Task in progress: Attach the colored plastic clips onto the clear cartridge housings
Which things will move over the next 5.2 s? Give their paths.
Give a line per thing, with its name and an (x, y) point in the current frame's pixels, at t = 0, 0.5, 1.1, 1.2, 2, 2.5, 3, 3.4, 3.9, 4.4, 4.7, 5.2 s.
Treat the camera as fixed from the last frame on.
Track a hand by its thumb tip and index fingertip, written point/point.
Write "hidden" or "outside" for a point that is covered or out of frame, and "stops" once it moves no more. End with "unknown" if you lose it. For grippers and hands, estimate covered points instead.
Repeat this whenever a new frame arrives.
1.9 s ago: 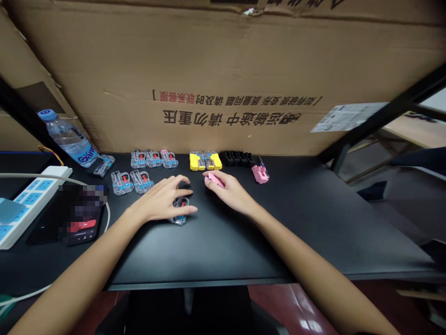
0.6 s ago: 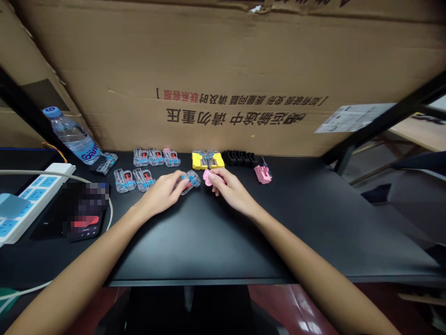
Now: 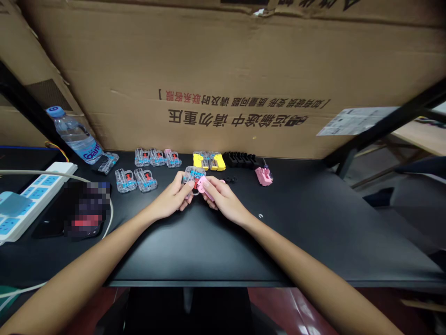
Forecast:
clear cartridge housing with blue and red insides: (193, 178) (194, 180) (194, 179) (188, 173) (197, 163) (194, 170) (196, 161) (196, 169) (191, 185) (196, 186) (194, 181) (190, 181)
pink plastic clip: (204, 186) (204, 187) (204, 186) (202, 176) (210, 169) (203, 178) (206, 170) (203, 176) (198, 184) (205, 187) (202, 182) (197, 182)
clear cartridge housing with pink tip: (172, 158) (172, 158) (172, 158) (172, 158) (172, 158) (172, 158) (172, 158) (172, 158) (172, 158) (181, 170) (176, 173) (170, 173)
left hand: (197, 181)/(192, 184) (197, 185)/(192, 188) (196, 183)/(195, 183) (192, 178)/(190, 181) (192, 178)/(190, 182) (194, 181)/(192, 181) (192, 177)/(188, 181) (196, 183)/(194, 186) (180, 182)/(181, 171) (190, 192)/(185, 185) (187, 189)/(184, 192) (182, 185)/(182, 185)
right hand: (202, 179)/(199, 187) (200, 180)/(202, 190) (201, 180)/(201, 188) (204, 179)/(201, 181) (205, 178)/(204, 180) (206, 178)/(203, 179) (209, 176)/(204, 180) (201, 181)/(198, 183) (199, 185)/(209, 202) (193, 197)/(198, 179) (197, 191)/(198, 176) (200, 194)/(190, 187)

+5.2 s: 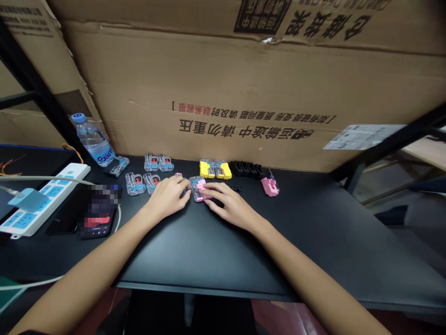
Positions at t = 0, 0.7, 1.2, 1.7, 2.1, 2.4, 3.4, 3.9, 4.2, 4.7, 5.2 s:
clear cartridge housing with blue and red insides: (197, 188) (187, 172) (194, 166) stops
pink plastic clip: (203, 189) (194, 174) (199, 166) stops
clear cartridge housing with pink tip: (178, 179) (178, 183) (178, 186) (193, 196) (199, 197) (200, 197) (195, 185) stops
pink plastic clip: (270, 187) (270, 187) (270, 187) (270, 187) (270, 186) (270, 186) (221, 188) (202, 193) (199, 190) stops
left hand: (189, 191)/(188, 191) (192, 198)/(192, 201) (193, 198)/(193, 201) (197, 194)/(199, 194) (199, 199)/(200, 201) (198, 199)/(200, 201) (201, 201)/(203, 192) (201, 197)/(204, 181) (198, 194)/(200, 181) stops
right hand: (207, 201)/(196, 193) (195, 198)/(190, 182) (197, 184)/(193, 171) (242, 169)/(234, 161) (263, 170)/(257, 168) (267, 175)/(271, 173) (223, 186)/(219, 177) (212, 188)/(206, 183) (228, 186)/(224, 181) (227, 191)/(224, 191) (217, 191)/(215, 188)

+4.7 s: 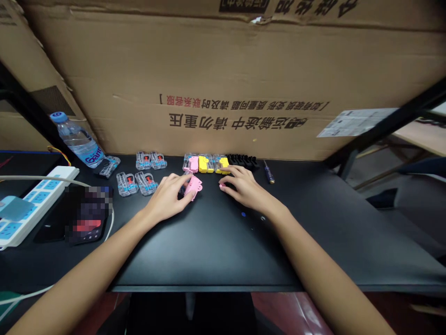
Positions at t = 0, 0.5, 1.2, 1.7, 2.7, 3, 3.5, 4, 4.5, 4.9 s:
pink plastic clip: (194, 186) (193, 185) (197, 190) (198, 191) (199, 192) (200, 193) (199, 194) (201, 194) (202, 195) (200, 190)
small round pink cap: (222, 186) (213, 184) (213, 188) (205, 190) hidden hidden hidden hidden hidden hidden
left hand: (193, 191)/(194, 177) (192, 189)/(194, 176) (195, 192)/(200, 187) (192, 191)/(199, 186) (197, 195)/(201, 188) (199, 198)/(203, 191) (195, 195)/(201, 191) (198, 194)/(203, 191) (198, 194)/(203, 190) (194, 190)/(201, 188)
right hand: (222, 186)/(219, 186) (212, 186)/(209, 183) (210, 181)/(206, 179) (206, 188)/(201, 188) (203, 192)/(202, 191) (204, 193)/(201, 191) (204, 193)/(198, 191) (207, 191)/(199, 186) (209, 189)/(198, 189) (207, 192)/(202, 182)

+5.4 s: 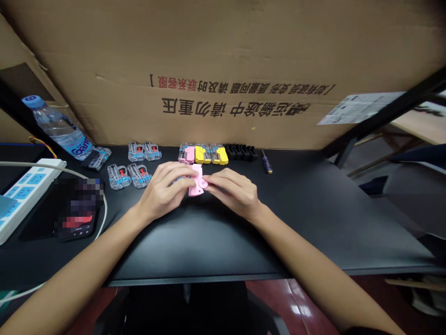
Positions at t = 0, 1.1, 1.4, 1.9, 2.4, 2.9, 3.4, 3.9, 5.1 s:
clear cartridge housing with pink tip: (183, 169) (183, 169) (183, 169) (183, 169) (185, 174) (184, 185) (186, 186) (190, 182) (187, 181)
pink plastic clip: (197, 181) (190, 188) (192, 189) (193, 189) (207, 189) (205, 187) (208, 182) (210, 176) (200, 181)
left hand: (189, 183)/(196, 184) (192, 184)/(194, 175) (194, 188)/(197, 176) (194, 185)/(199, 176) (185, 176)/(192, 171) (190, 189)/(192, 181) (189, 195)/(193, 181) (189, 180)/(189, 182) (197, 179)/(191, 177)
right hand: (205, 187)/(199, 180) (196, 184)/(193, 180) (195, 185)/(195, 184) (194, 184)/(195, 190) (204, 181)/(209, 187) (201, 192)/(200, 181) (208, 186)/(201, 176) (209, 169)/(203, 175) (198, 176)/(195, 185)

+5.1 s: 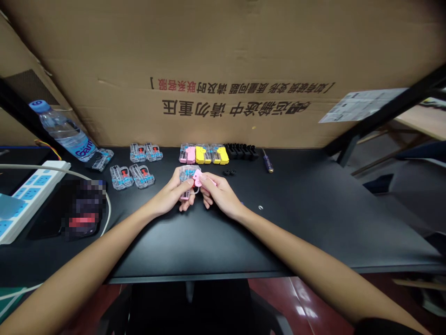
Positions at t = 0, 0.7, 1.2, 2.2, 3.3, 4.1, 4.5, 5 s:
clear cartridge housing with pink tip: (187, 181) (192, 173) (191, 162) (193, 169) (169, 167) (169, 153) stops
pink plastic clip: (200, 181) (204, 177) (206, 166) (200, 177) (176, 173) (174, 154) stops
left hand: (197, 179)/(192, 177) (195, 175)/(192, 175) (183, 166)/(184, 168) (191, 178)/(188, 186) (179, 178)/(182, 177) (172, 173)/(172, 161) (163, 170)/(159, 158) (163, 167)/(152, 153)
right hand: (198, 176)/(195, 184) (203, 171)/(204, 182) (206, 167)/(205, 169) (198, 181)/(196, 186) (197, 188)/(187, 185) (196, 190)/(188, 187) stops

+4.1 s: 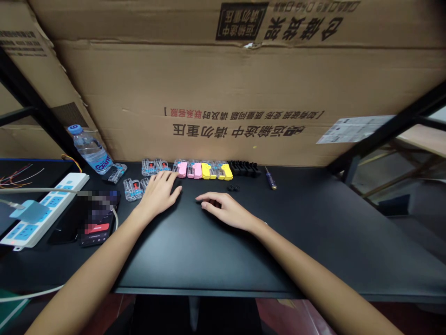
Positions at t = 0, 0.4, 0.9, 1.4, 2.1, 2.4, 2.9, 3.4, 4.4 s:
clear cartridge housing with blue and red insides: (146, 184) hidden hidden hidden (185, 190) (186, 191) (184, 196) (184, 196) (187, 199)
clear cartridge housing with blue and red insides: (133, 189) (133, 189) (133, 189) (133, 189) (133, 189) (133, 189) (139, 187) (145, 185) (143, 187)
left hand: (179, 187)/(180, 175) (171, 184)/(168, 173) (171, 181)/(161, 168) (177, 180)/(173, 178) (198, 206)/(194, 210) (199, 205)/(195, 210) (175, 184)/(168, 186) (162, 184)/(143, 191) (188, 199)/(187, 201)
right hand: (202, 203)/(194, 201) (201, 203)/(194, 201) (202, 203)/(195, 202) (217, 186)/(211, 186) (239, 175)/(234, 170) (239, 175)/(240, 177) (242, 174)/(240, 175) (246, 172)/(244, 173) (243, 173)/(239, 172)

